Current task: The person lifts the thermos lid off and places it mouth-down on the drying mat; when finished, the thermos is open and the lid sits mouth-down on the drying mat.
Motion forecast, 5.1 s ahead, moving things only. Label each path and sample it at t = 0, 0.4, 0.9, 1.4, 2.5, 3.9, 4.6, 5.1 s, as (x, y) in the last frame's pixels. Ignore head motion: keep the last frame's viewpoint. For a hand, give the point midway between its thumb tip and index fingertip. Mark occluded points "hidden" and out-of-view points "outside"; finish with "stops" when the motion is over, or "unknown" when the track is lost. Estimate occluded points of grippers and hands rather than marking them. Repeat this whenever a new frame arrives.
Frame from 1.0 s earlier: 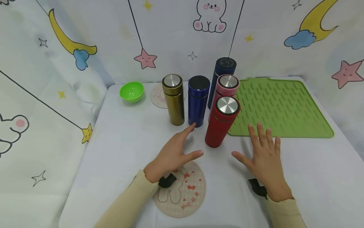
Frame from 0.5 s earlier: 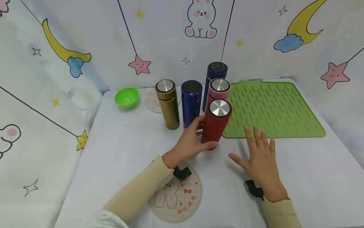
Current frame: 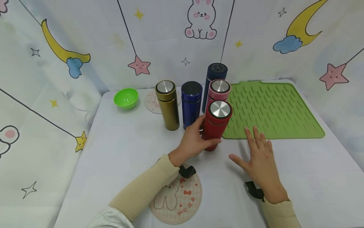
red thermos body: (213, 132) (204, 134) (177, 141) (173, 144) (168, 147) (166, 150) (157, 144) (126, 137)
red thermos lid with steel top: (219, 112) (213, 120) (199, 140) (194, 146) (189, 150) (180, 157) (224, 138) (265, 126)
left hand: (216, 127) (209, 132) (185, 140) (180, 143) (176, 144) (175, 150) (160, 142) (127, 135)
right hand: (240, 143) (237, 141) (205, 141) (188, 145) (185, 149) (181, 158) (225, 140) (266, 126)

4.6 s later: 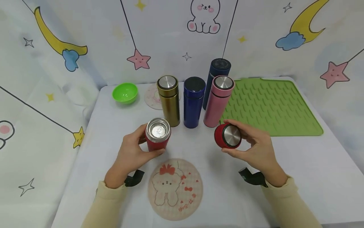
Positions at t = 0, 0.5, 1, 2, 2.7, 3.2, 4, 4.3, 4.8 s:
red thermos body: (158, 141) (126, 133) (103, 133) (89, 135) stops
red thermos lid with steel top: (228, 136) (267, 124) (295, 125) (306, 125) stops
left hand: (161, 139) (126, 132) (104, 132) (89, 134) (89, 135) (73, 148) (153, 122) (163, 109) (171, 103)
right hand: (227, 138) (267, 123) (296, 122) (308, 123) (311, 123) (312, 121) (244, 133) (233, 136) (225, 140)

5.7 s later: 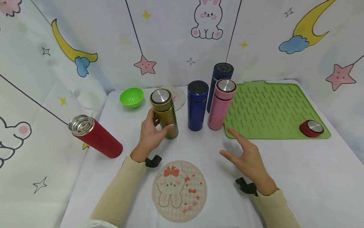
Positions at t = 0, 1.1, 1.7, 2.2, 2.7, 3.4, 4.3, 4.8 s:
gold thermos body: (167, 121) (182, 135) (181, 144) (181, 144) (183, 137) (180, 146) (183, 141) (179, 147)
gold thermos lid with steel top: (162, 99) (199, 135) (202, 144) (201, 142) (203, 134) (202, 146) (205, 141) (198, 153)
left hand: (167, 116) (187, 138) (189, 143) (189, 144) (188, 138) (188, 145) (189, 140) (185, 145)
right hand: (226, 142) (199, 136) (197, 144) (200, 142) (203, 135) (202, 146) (201, 140) (195, 153)

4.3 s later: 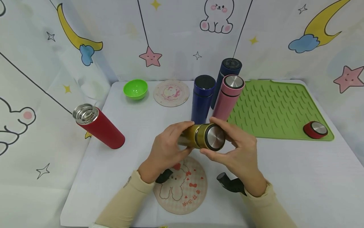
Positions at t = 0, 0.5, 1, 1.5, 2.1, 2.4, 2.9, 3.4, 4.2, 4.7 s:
gold thermos body: (187, 136) (183, 142) (183, 138) (169, 127) (147, 125) (141, 124) (134, 125) (130, 125) stops
gold thermos lid with steel top: (212, 137) (205, 149) (211, 144) (227, 140) (259, 124) (272, 121) (283, 125) (290, 127) stops
left hand: (193, 136) (189, 141) (186, 138) (169, 128) (147, 125) (141, 124) (135, 125) (131, 126) (127, 129) (157, 137)
right hand: (208, 135) (201, 149) (208, 144) (223, 139) (257, 122) (270, 119) (283, 122) (290, 124) stops

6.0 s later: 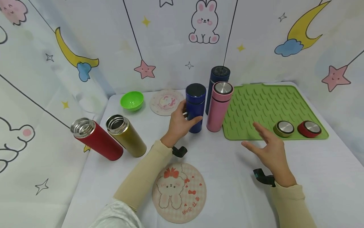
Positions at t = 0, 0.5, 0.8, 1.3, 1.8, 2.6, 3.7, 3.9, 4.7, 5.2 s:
glossy blue thermos body: (195, 115) (195, 116) (190, 122) (187, 129) (183, 132) (175, 138) (177, 139) (176, 142) (174, 139) (177, 137)
blue thermos lid with black top: (196, 93) (195, 94) (191, 102) (188, 111) (189, 117) (188, 128) (194, 130) (194, 137) (192, 131) (196, 132)
left hand: (197, 107) (197, 109) (193, 115) (191, 123) (188, 125) (186, 133) (186, 136) (187, 139) (185, 135) (188, 135)
right hand: (250, 134) (249, 133) (245, 135) (232, 133) (193, 120) (186, 129) (190, 131) (188, 137) (190, 133) (190, 132)

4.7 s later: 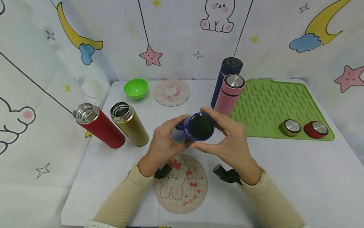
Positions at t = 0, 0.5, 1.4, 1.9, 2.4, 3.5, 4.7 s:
glossy blue thermos body: (180, 132) (183, 131) (187, 133) (181, 115) (173, 107) (156, 102) (156, 105)
blue thermos lid with black top: (200, 127) (205, 127) (212, 134) (234, 127) (257, 123) (268, 123) (268, 123)
left hand: (191, 129) (194, 129) (195, 133) (183, 114) (172, 103) (154, 99) (156, 106)
right hand: (199, 128) (199, 127) (207, 131) (231, 127) (254, 121) (267, 119) (271, 117)

